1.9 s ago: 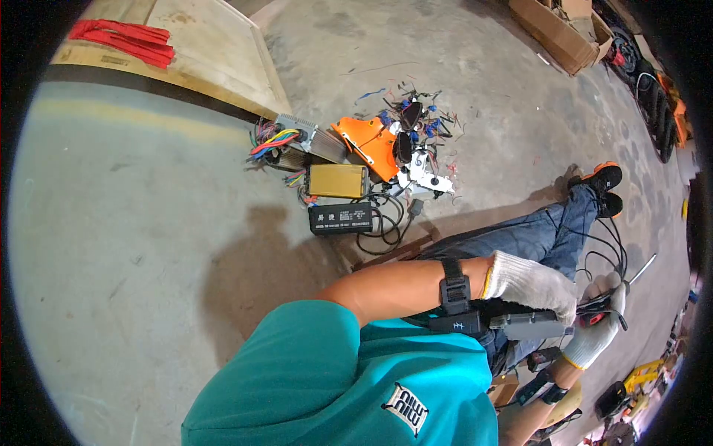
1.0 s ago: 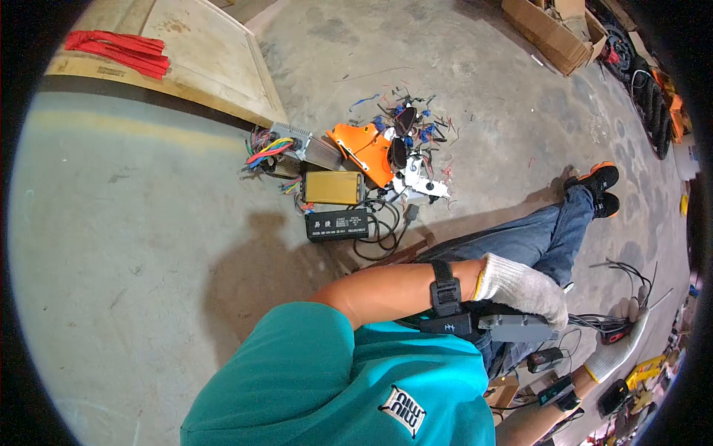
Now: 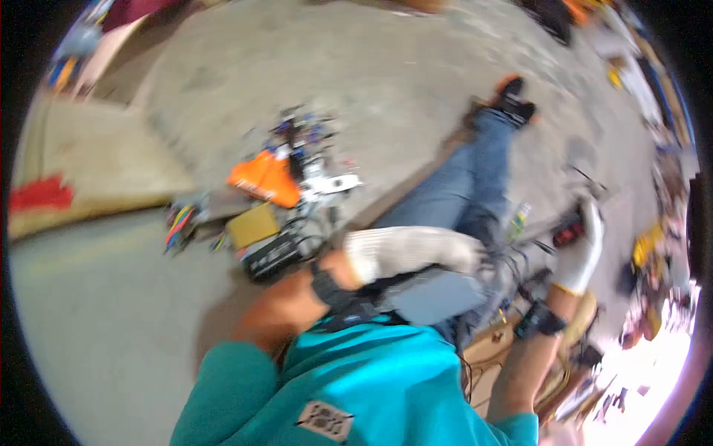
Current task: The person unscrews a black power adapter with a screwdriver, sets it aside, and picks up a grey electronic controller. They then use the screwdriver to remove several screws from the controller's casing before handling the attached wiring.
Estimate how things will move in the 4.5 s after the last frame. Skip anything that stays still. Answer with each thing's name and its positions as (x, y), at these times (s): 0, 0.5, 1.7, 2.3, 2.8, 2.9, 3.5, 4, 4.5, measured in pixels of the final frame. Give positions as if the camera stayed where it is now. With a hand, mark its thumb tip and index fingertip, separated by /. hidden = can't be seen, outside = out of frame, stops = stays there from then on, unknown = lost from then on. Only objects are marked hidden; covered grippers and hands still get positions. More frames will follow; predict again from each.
grey electronic controller with black cables: (432, 298) (429, 267) (478, 270) (471, 270) stops
screwdriver with red and black handle: (575, 225) (590, 236) (557, 216) (559, 217) (562, 222) stops
left hand: (461, 272)/(476, 278) (426, 232)/(437, 246) (480, 227)/(483, 245) (471, 228)/(479, 245) (463, 234)/(475, 246) stops
right hand: (589, 203)/(583, 192) (595, 220)/(596, 204) (552, 224)/(566, 207) stops

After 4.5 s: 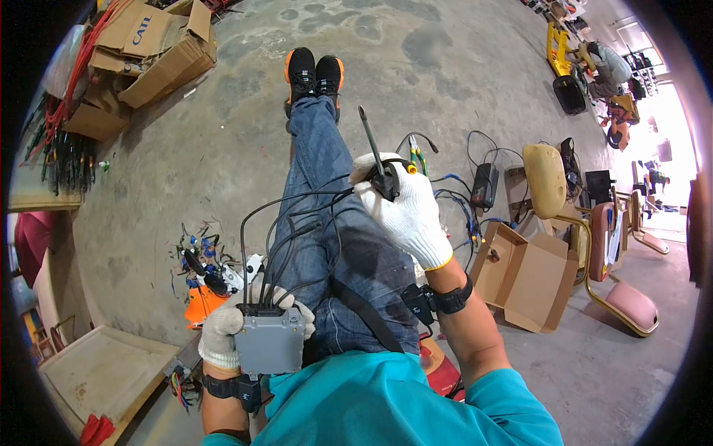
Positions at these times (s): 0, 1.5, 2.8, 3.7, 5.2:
grey electronic controller with black cables: (270, 340) (266, 340) (209, 312) (248, 287) (284, 257)
screwdriver with red and black handle: (381, 172) (418, 186) (430, 201) (424, 215) (340, 259)
left hand: (234, 322)/(287, 298) (227, 326)/(284, 299) (146, 292)/(195, 242) (184, 259)/(240, 219) (208, 227)/(280, 211)
right hand: (365, 185)/(361, 164) (402, 172)/(396, 177) (424, 190)/(419, 192) (420, 204)/(414, 207) (328, 261)/(317, 259)

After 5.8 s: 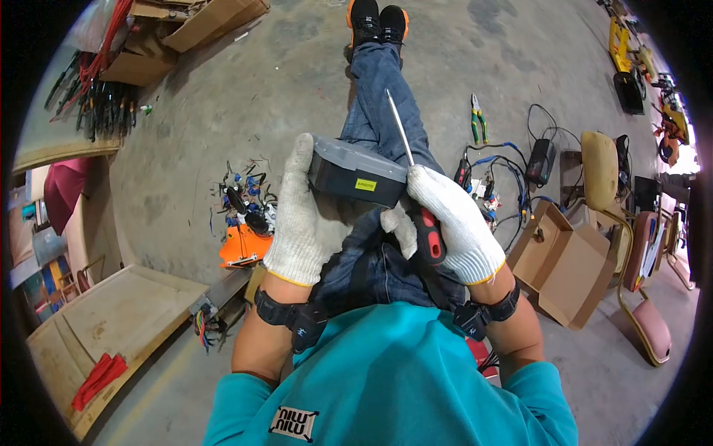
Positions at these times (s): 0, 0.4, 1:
grey electronic controller with black cables: (358, 173) (357, 171) (363, 159)
screwdriver with red and black handle: (418, 192) (419, 191) (429, 174)
right hand: (415, 167)/(395, 188) (407, 182)/(397, 198) (404, 190)/(408, 164)

